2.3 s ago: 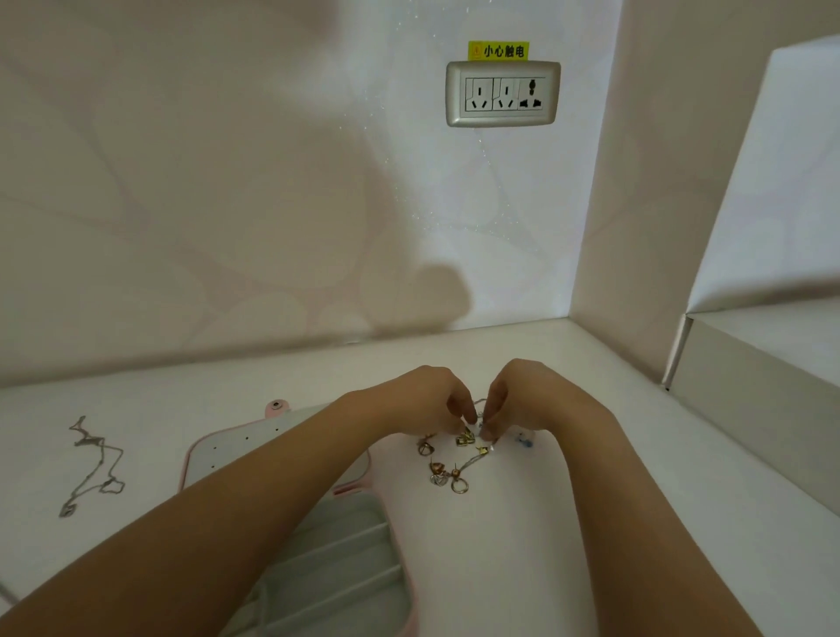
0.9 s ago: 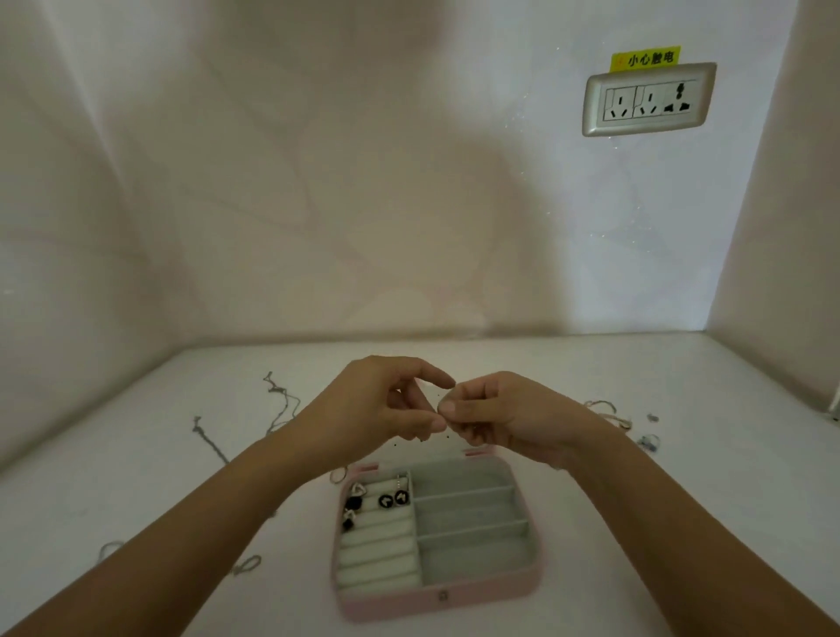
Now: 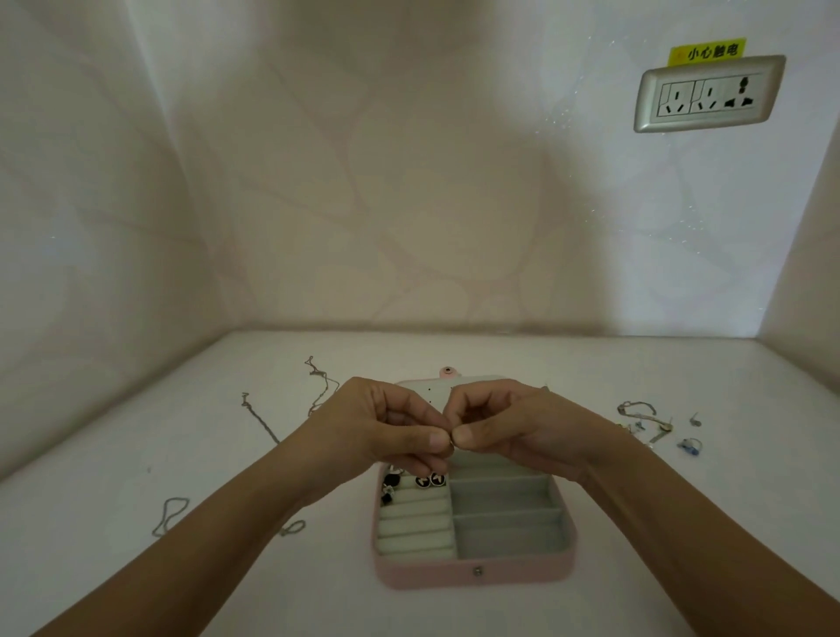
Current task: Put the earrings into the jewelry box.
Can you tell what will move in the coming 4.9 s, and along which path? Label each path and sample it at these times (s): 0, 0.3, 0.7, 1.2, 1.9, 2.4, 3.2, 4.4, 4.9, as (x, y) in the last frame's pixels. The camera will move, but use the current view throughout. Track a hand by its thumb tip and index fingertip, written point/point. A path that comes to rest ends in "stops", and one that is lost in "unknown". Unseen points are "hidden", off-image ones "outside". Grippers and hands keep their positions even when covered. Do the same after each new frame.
black square earring: (450, 439) (443, 451) hidden hidden (416, 480) (407, 432) (403, 482) hidden (400, 494)
left hand: (447, 448)/(450, 440) (436, 460)/(439, 452) (412, 459)/(407, 467) (416, 483)/(421, 477) (411, 466)/(412, 481) (407, 421)/(416, 435) (411, 464)/(405, 475) (405, 480)/(399, 468) (395, 423)/(397, 423)
right hand: (452, 442)/(454, 438) (443, 457)/(445, 451) (447, 405)/(449, 419) (445, 421)/(445, 436) (414, 489)/(417, 478) (408, 442)/(405, 436) (409, 463)/(417, 470) (461, 416)/(465, 385) (467, 417)/(467, 391)

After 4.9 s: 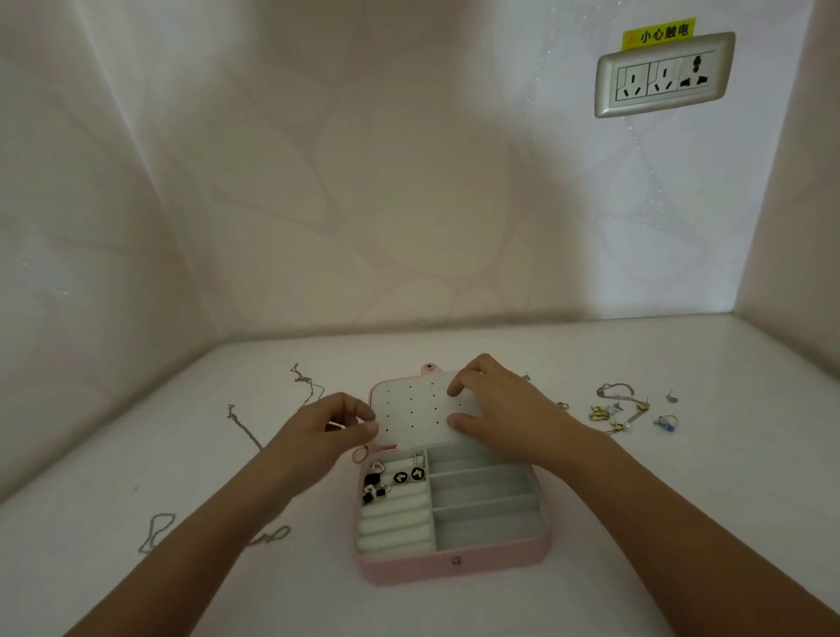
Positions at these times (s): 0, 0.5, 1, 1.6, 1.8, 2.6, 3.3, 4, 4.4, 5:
gold rectangular earring: (596, 416) (596, 416) (596, 416) (599, 405) (590, 400) (547, 376) (405, 449) (397, 502) (400, 497) (399, 495)
left hand: (373, 422)/(375, 422) (471, 390)/(486, 380) (541, 383)/(562, 385) (546, 401)/(560, 405) (566, 402)/(577, 390) (538, 377)/(539, 359) (409, 437)/(415, 429) (402, 490)/(407, 484) (407, 481)/(415, 481) (409, 478)/(414, 485)
right hand: (445, 411)/(445, 386) (612, 346)/(567, 341) (591, 404)/(580, 394) (602, 406)/(599, 404) (599, 382)/(598, 384) (531, 365)/(534, 374) (448, 409)/(442, 412) (451, 428)/(445, 432) stops

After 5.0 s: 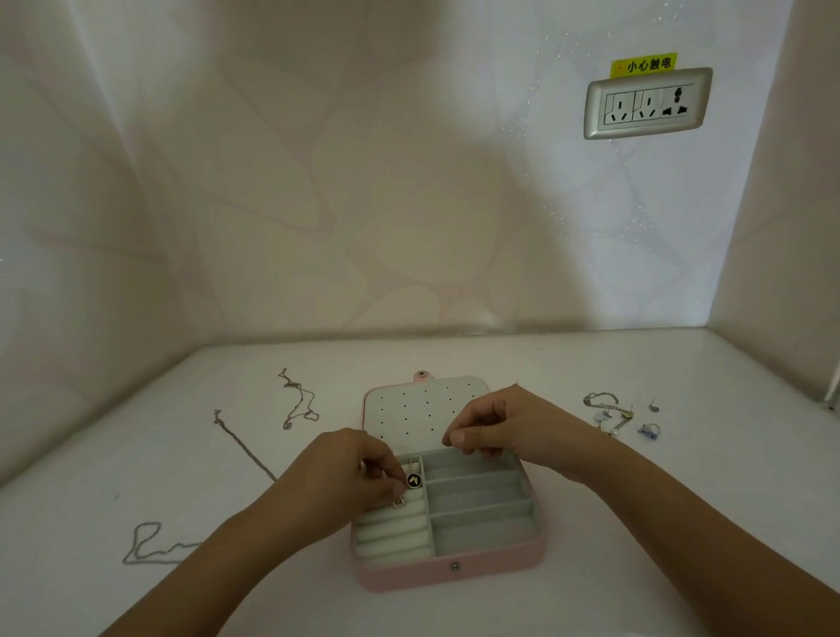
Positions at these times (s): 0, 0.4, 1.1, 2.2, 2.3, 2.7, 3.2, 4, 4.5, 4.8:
left hand: (406, 485)/(412, 491) (405, 483)/(403, 487) (413, 485)/(416, 480) (413, 497)/(402, 488) (413, 497)/(403, 489) (408, 496)/(402, 488) (380, 483)/(378, 482) (384, 473)/(400, 471) (395, 480)/(398, 472) (465, 432)/(475, 400)
right hand: (449, 439)/(443, 442) (449, 442)/(443, 444) (450, 441)/(444, 445) (452, 443)/(445, 447) (451, 444)/(444, 448) (451, 447)/(444, 449) (450, 447)/(443, 449) (450, 447)/(444, 451) (452, 447)/(443, 449) (568, 361)/(552, 364)

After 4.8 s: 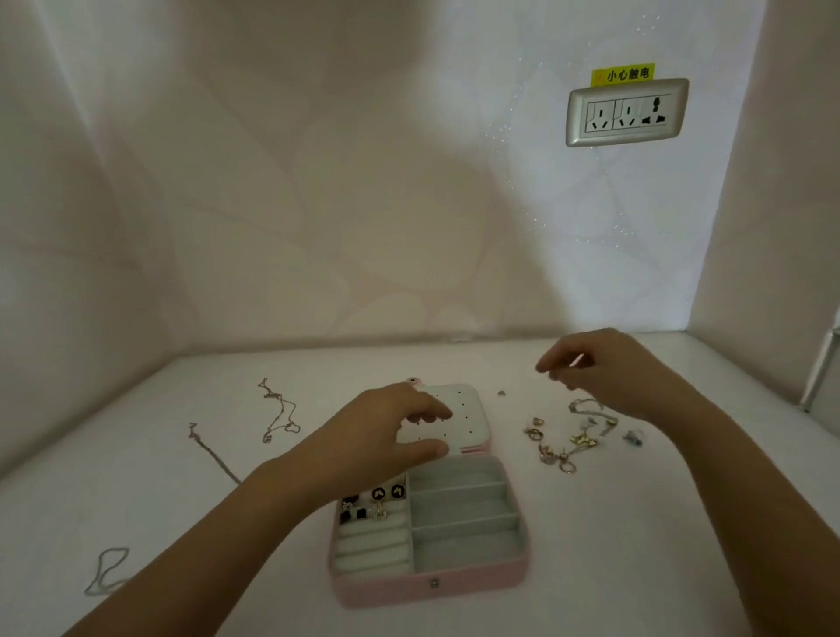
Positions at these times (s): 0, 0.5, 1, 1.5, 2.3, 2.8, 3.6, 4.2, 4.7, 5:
gold rectangular earring: (579, 440) (579, 440) (579, 440) (554, 420) (503, 378) (439, 420) (413, 426) (413, 420) (401, 477) (400, 528)
left hand: (451, 444)/(461, 410) (500, 406)/(544, 395) (559, 419)/(574, 420) (589, 444)/(586, 436) (501, 379)/(507, 378) (432, 413)/(439, 415) (410, 425)/(415, 424) (414, 420)/(412, 409) (401, 469)/(402, 460) (404, 519)/(408, 509)
right hand: (554, 368)/(538, 372) (637, 409)/(607, 401) (629, 407)/(616, 409) (636, 404)/(615, 406) (506, 383)/(494, 360) (440, 418)/(434, 403) (415, 414)/(416, 424) (413, 423)/(410, 420) (398, 480)/(414, 462) (398, 530)/(411, 504)

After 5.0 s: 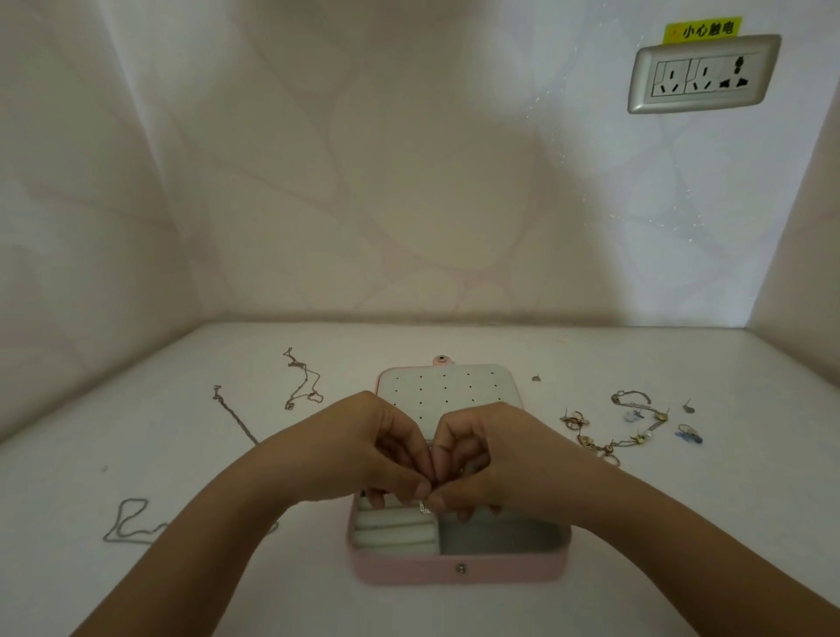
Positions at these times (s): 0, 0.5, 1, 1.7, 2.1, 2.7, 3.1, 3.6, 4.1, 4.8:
gold rectangular earring: (425, 506) (423, 488) stops
left hand: (430, 496)/(435, 486) (417, 474)/(381, 452) (430, 479)/(434, 472) (420, 475)/(431, 474) (414, 472)/(418, 460) (422, 476)/(428, 467) (418, 474)/(414, 461) (421, 475)/(396, 453) (413, 474)/(389, 452) (425, 474)/(410, 453)
right hand: (423, 507)/(439, 481) (449, 437)/(449, 437) (454, 435)/(449, 435) (456, 433)/(449, 433) (454, 440)/(415, 455) (477, 465)/(426, 474) (469, 453)/(421, 466) (470, 453)/(425, 467) (468, 445)/(418, 455) (463, 441)/(413, 450)

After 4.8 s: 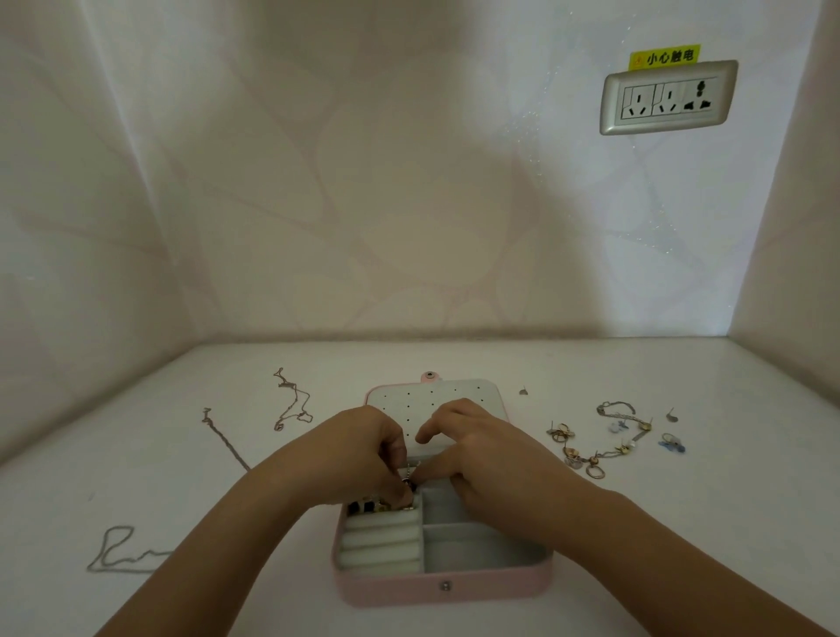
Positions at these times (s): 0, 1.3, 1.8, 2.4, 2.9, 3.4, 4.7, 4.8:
left hand: (411, 491)/(395, 471) (390, 513)/(395, 507) (390, 494)/(391, 491) (393, 505)/(394, 485) (391, 432)/(391, 427) (430, 433)/(449, 415) (530, 390)/(540, 376) (518, 393)/(532, 381)
right hand: (448, 457)/(399, 468) (409, 478)/(402, 476) (400, 508)/(394, 509) (400, 518)/(388, 514) (400, 510)/(388, 504) (590, 387)/(578, 377) (715, 410)/(665, 404) (716, 411)/(664, 405)

